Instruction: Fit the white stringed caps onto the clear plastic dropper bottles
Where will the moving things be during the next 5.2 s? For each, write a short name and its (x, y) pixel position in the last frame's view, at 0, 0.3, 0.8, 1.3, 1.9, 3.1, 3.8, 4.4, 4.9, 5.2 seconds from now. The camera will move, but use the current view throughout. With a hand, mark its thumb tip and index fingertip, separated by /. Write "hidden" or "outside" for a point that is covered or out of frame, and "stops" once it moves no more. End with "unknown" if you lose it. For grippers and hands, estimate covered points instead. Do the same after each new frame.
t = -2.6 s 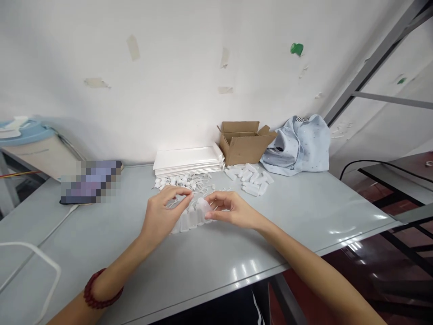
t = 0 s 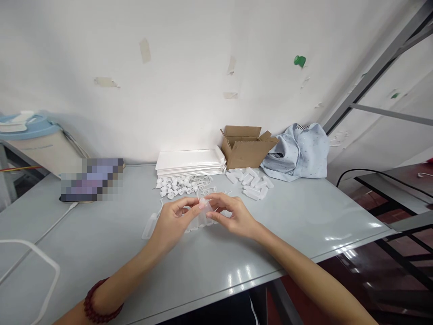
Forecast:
clear plastic dropper bottle: (206, 209) (207, 207) (206, 205) (208, 200) (226, 194) (239, 209) stops
white stringed cap: (202, 200) (203, 199) (202, 198) (203, 191) (224, 183) (236, 199) stops
left hand: (205, 203)/(206, 203) (203, 202)/(206, 202) (202, 201)/(205, 201) (202, 207)/(203, 194) (227, 199)/(228, 184) (243, 215)/(239, 206) (221, 181)/(223, 181) (207, 174)/(213, 178) (200, 171)/(202, 175) (199, 168)/(201, 170)
right hand: (208, 215)/(202, 199) (209, 213)/(202, 198) (210, 209)/(201, 196) (211, 206)/(205, 193) (228, 185)/(226, 186) (244, 201)/(244, 206) (244, 197)/(245, 203) (237, 182)/(227, 178) (235, 182)/(228, 181) (235, 183)/(228, 183)

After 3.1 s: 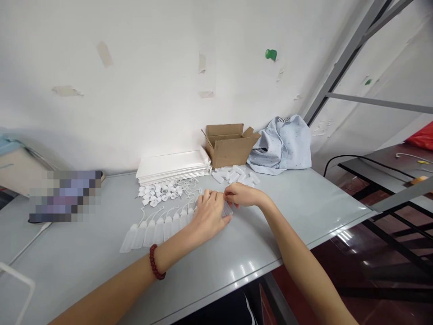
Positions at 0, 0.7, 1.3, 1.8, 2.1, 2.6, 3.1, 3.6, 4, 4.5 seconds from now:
clear plastic dropper bottle: hidden hidden hidden hidden (216, 180) (194, 196) (188, 205) (189, 208) stops
white stringed cap: hidden hidden hidden (183, 179) (180, 174) (177, 204) (178, 208) (179, 207) stops
left hand: (229, 215)/(225, 207) (204, 183)/(207, 182) (190, 177)/(197, 180) (182, 175)/(186, 179) (179, 173)/(183, 174) (176, 199)/(176, 199) (178, 203)/(179, 208) (178, 202)/(180, 208) (179, 203)/(185, 204) (184, 206)/(185, 202)
right hand: (230, 200)/(230, 205) (229, 196)/(231, 202) (222, 182)/(213, 178) (221, 182)/(214, 182) (221, 183)/(215, 184) (202, 198)/(204, 200) (196, 208)/(194, 210) (192, 215)/(185, 202) (190, 215)/(180, 202) (190, 214)/(184, 204)

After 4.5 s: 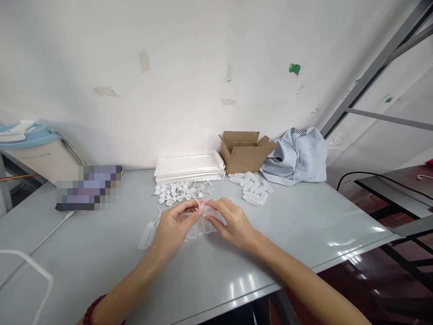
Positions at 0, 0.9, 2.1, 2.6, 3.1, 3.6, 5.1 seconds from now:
clear plastic dropper bottle: (209, 211) (207, 214) (210, 218) (156, 286) (132, 283) (126, 281) (125, 289)
white stringed cap: (201, 208) (201, 210) (208, 205) (159, 262) (140, 260) stops
left hand: (205, 208)/(203, 204) (206, 210)/(209, 205) (208, 226)/(211, 205) (152, 299)/(160, 266) (131, 297)/(142, 265) (127, 293)/(141, 261) (195, 189)/(195, 191)
right hand: (208, 216)/(203, 206) (207, 219)/(203, 209) (212, 206)/(207, 208) (228, 187)/(223, 194) (230, 184)/(226, 191) (229, 184)/(226, 191) (242, 183)/(238, 183)

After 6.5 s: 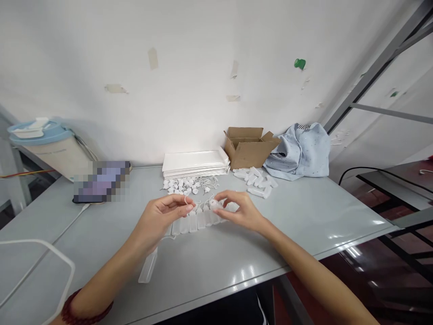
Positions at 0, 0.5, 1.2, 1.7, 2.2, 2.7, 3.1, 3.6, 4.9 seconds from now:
clear plastic dropper bottle: (217, 207) (210, 216) (208, 215) (209, 216) (207, 221) (168, 275) (161, 269) stops
white stringed cap: (191, 205) (202, 214) (203, 210) (206, 207) (203, 210) (170, 256) (164, 252) stops
left hand: (193, 205)/(192, 202) (202, 213)/(200, 211) (201, 215)/(200, 213) (208, 225)/(208, 206) (203, 225)/(205, 210) (156, 287)/(172, 255) (148, 282)/(166, 253) (150, 277)/(166, 248) (150, 280)/(156, 248)
right hand: (216, 209)/(214, 203) (206, 226)/(203, 216) (209, 217)/(204, 208) (208, 211)/(207, 205) (206, 214)/(207, 208) (223, 192)/(223, 193) (223, 194)/(223, 195) stops

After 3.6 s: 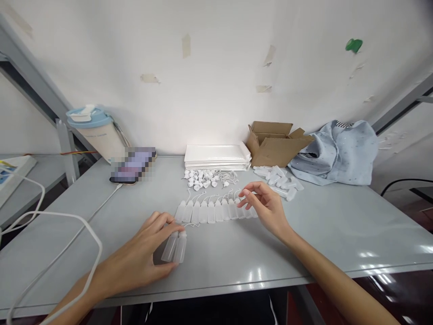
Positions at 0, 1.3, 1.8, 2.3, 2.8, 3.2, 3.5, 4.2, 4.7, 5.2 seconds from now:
left hand: (171, 257)/(186, 233) (170, 259)/(176, 231) (177, 263)/(186, 230) (176, 262)/(185, 232) (172, 261)/(177, 233) (173, 263)/(180, 229) (180, 262)/(187, 231) (170, 263)/(177, 233) (172, 267)/(181, 227) (207, 200)/(210, 186)
right hand: (246, 191)/(244, 192) (245, 191)/(244, 192) (245, 191)/(244, 192) (245, 191)/(244, 193) (245, 192)/(243, 193) (245, 192)/(243, 194) (244, 192)/(243, 193) (244, 192)/(243, 194) (243, 192)/(243, 194) (264, 175)/(263, 176)

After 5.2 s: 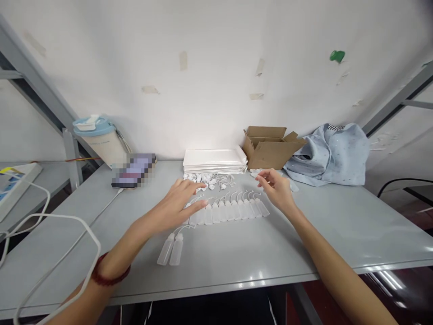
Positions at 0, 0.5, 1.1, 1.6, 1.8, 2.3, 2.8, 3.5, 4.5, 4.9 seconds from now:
clear plastic dropper bottle: hidden hidden hidden hidden hidden (268, 185) (270, 190) (243, 191) (229, 207) (229, 209)
white stringed cap: hidden hidden hidden (208, 179) (205, 170) (202, 169) (194, 178) (207, 188) (222, 203) (223, 204)
left hand: (204, 202)/(207, 189) (222, 188)/(223, 187) (207, 179)/(205, 179) (211, 180)/(208, 182) (208, 172)/(207, 175) (207, 169)/(205, 171) (198, 179)/(194, 178) (208, 190)/(205, 184) (221, 202)/(223, 202) (225, 205)/(224, 204)
right hand: (258, 177)/(258, 179) (270, 175)/(267, 176) (267, 176)/(263, 177) (265, 177)/(263, 179) (268, 176)/(265, 177) (269, 181)/(264, 180) (276, 192)/(276, 192) (242, 192)/(241, 186) (228, 212)/(224, 202) (228, 215)/(223, 203)

